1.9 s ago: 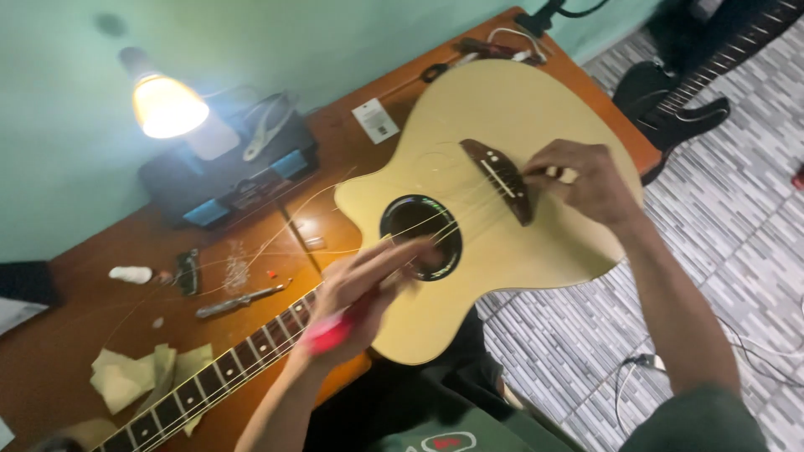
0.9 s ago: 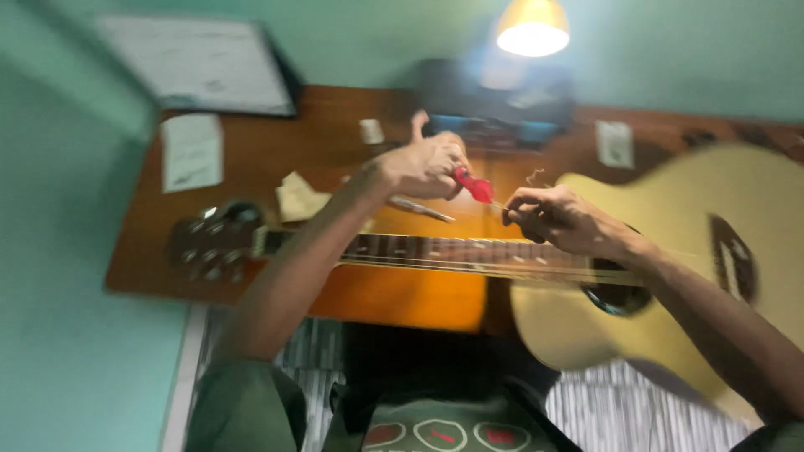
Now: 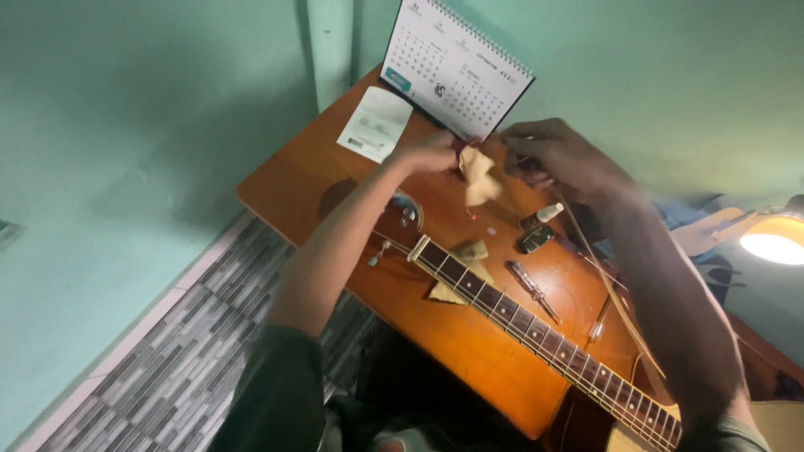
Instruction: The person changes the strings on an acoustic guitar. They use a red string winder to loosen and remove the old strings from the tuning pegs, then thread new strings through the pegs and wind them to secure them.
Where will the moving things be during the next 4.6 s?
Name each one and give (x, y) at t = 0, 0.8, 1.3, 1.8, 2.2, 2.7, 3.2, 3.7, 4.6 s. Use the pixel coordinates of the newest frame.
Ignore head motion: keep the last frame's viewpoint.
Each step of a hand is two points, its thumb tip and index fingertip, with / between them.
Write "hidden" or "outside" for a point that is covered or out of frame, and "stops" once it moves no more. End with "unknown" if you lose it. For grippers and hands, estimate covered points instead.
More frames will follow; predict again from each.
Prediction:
red string winder: (466, 143) (435, 116) (403, 88) (331, 148) (288, 216) (296, 219) (296, 222) (307, 221) (308, 221)
bronze guitar string: (572, 223) (623, 211) (504, 138) (464, 200) (467, 222) (367, 194) (366, 193) (363, 195) (365, 199)
pale yellow cloth: (477, 176) (434, 155) stops
left hand: (471, 157)/(473, 156) (436, 121)/(437, 142) (412, 94)/(428, 102) (349, 138)/(365, 150) (311, 216)/(312, 207) (319, 219)/(329, 208) (319, 219)/(328, 206) (331, 221)/(329, 204) (335, 219)/(330, 208)
right hand: (508, 144)/(494, 156) (612, 105)/(598, 107) (479, 99)/(463, 102) (403, 165)/(398, 163) (372, 190)/(367, 194) (363, 200)/(361, 203) (369, 198)/(365, 199) (365, 200)/(360, 203) (375, 211)/(374, 206)

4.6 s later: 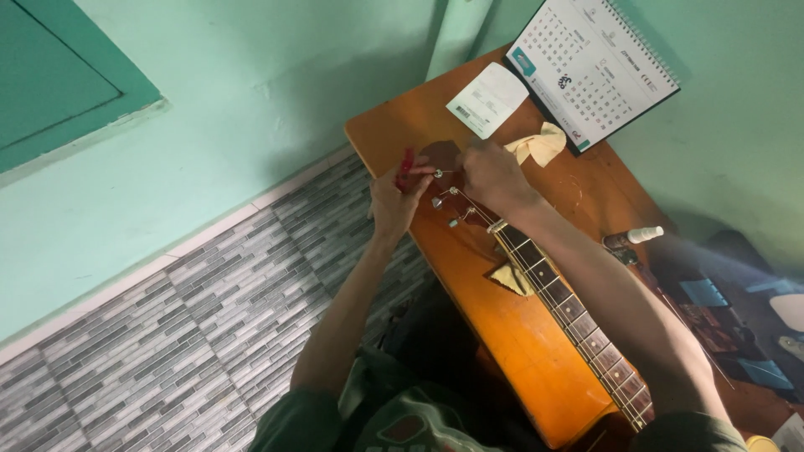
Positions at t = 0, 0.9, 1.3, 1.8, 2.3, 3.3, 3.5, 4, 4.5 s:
red string winder: (404, 169) (403, 166) (402, 166) (403, 166) (392, 165) (386, 194) (395, 194) (402, 201) (412, 198)
bronze guitar string: (451, 172) (452, 169) (451, 168) (448, 174) (461, 178) (470, 183) stops
left hand: (429, 176)/(428, 164) (429, 178)/(428, 160) (430, 179)/(427, 161) (432, 178)/(428, 159) (427, 172)/(415, 171) (408, 197)/(398, 208) (409, 202)/(396, 212) (408, 203)/(401, 201) (412, 204)/(407, 197)
right hand: (466, 180)/(466, 177) (469, 170)/(473, 170) (456, 166)/(464, 161) (456, 172)/(450, 173) (464, 191)/(471, 185) (489, 203)/(486, 202) (491, 202)/(488, 200) stops

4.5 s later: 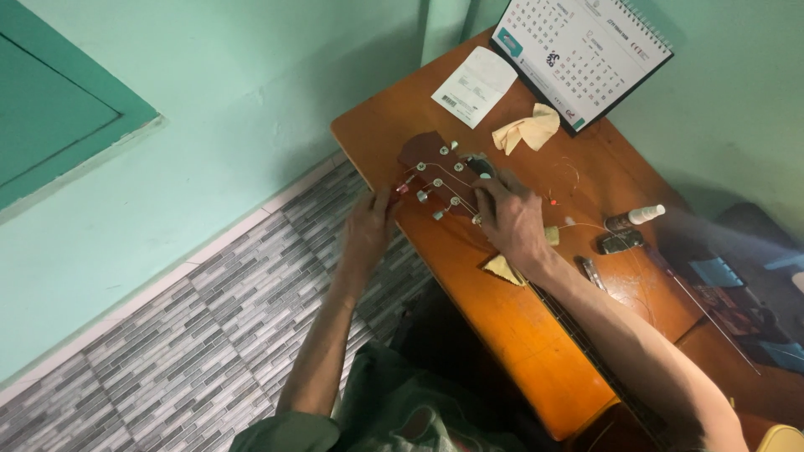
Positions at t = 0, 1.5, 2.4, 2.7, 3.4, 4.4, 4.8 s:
red string winder: (397, 195) (428, 218) (429, 217) (427, 203) (426, 210) (425, 206) (431, 209)
cream acoustic guitar: (594, 355) (621, 392) (610, 382) (618, 387) stops
bronze guitar string: (454, 177) (489, 209) (478, 216) (481, 216) stops
left hand: (398, 201)/(392, 194) (432, 220)/(425, 210) (423, 240)/(427, 236) (413, 197)/(412, 197) (407, 213)/(407, 220) (408, 222)/(407, 200) (408, 214)/(411, 202)
right hand: (477, 192)/(473, 190) (513, 228)/(507, 222) (515, 248)/(503, 235) (520, 247)/(504, 233) (521, 239)/(505, 235) (522, 252)/(502, 238) (519, 252)/(501, 239)

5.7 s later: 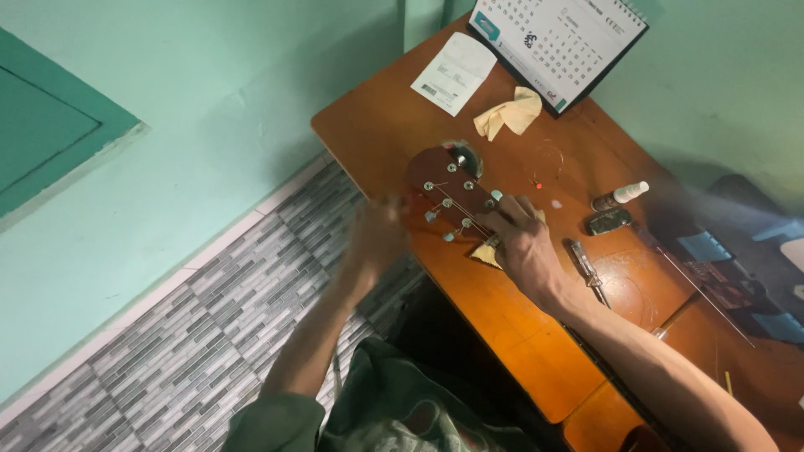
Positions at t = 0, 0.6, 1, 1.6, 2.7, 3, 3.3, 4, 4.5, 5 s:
left hand: (399, 224)/(404, 216) (382, 200)/(388, 194) (385, 201)/(388, 194) (412, 246)/(414, 230) (387, 205)/(388, 196) (403, 196)/(400, 197) (401, 233)/(396, 222) (385, 191)/(388, 199) (412, 233)/(404, 227) (395, 192)/(396, 198)

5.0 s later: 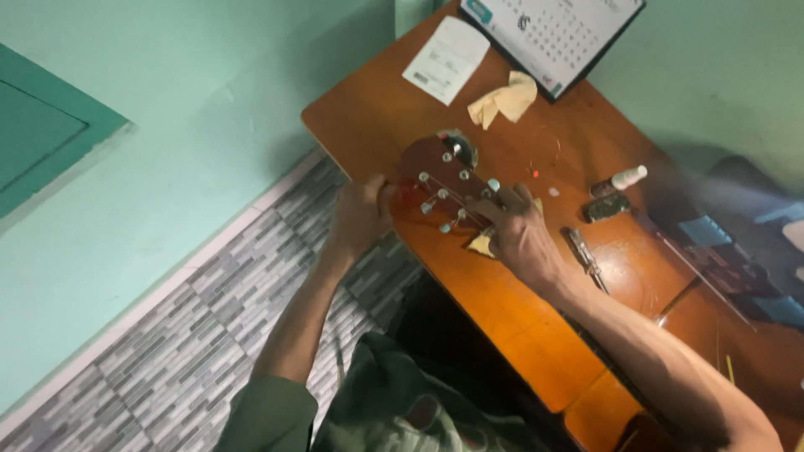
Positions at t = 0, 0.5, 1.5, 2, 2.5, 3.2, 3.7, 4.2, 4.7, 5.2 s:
left hand: (390, 185)/(392, 191) (383, 189)/(384, 205) (389, 180)/(382, 200) (405, 210)/(394, 229) (406, 208)/(396, 228) (404, 207)/(398, 227) (414, 214)/(414, 226) (391, 198)/(397, 203) (385, 193)/(385, 204) (407, 211)/(410, 220)
right hand: (501, 232)/(472, 211) (498, 222)/(468, 210) (512, 215)/(483, 217) (483, 216)/(485, 211) (479, 220)/(488, 219) (489, 215)/(486, 211) (476, 215)/(493, 188) (477, 241)/(489, 176) stops

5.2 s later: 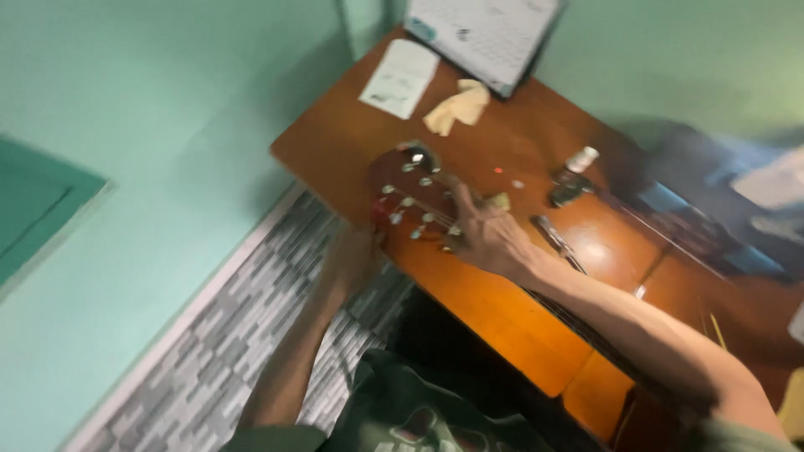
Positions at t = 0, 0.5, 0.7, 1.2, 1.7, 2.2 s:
red string winder: (381, 218) (385, 218) (366, 210) (470, 268) hidden hidden
left hand: (379, 223)/(382, 231) (385, 227)/(379, 247) (357, 215)/(366, 211) (465, 278)/(450, 276) (485, 266)/(463, 274) (482, 270)/(471, 283)
right hand: (452, 241)/(451, 179) (451, 225)/(460, 168) (441, 232)/(469, 170) (689, 338)/(700, 330) outside outside

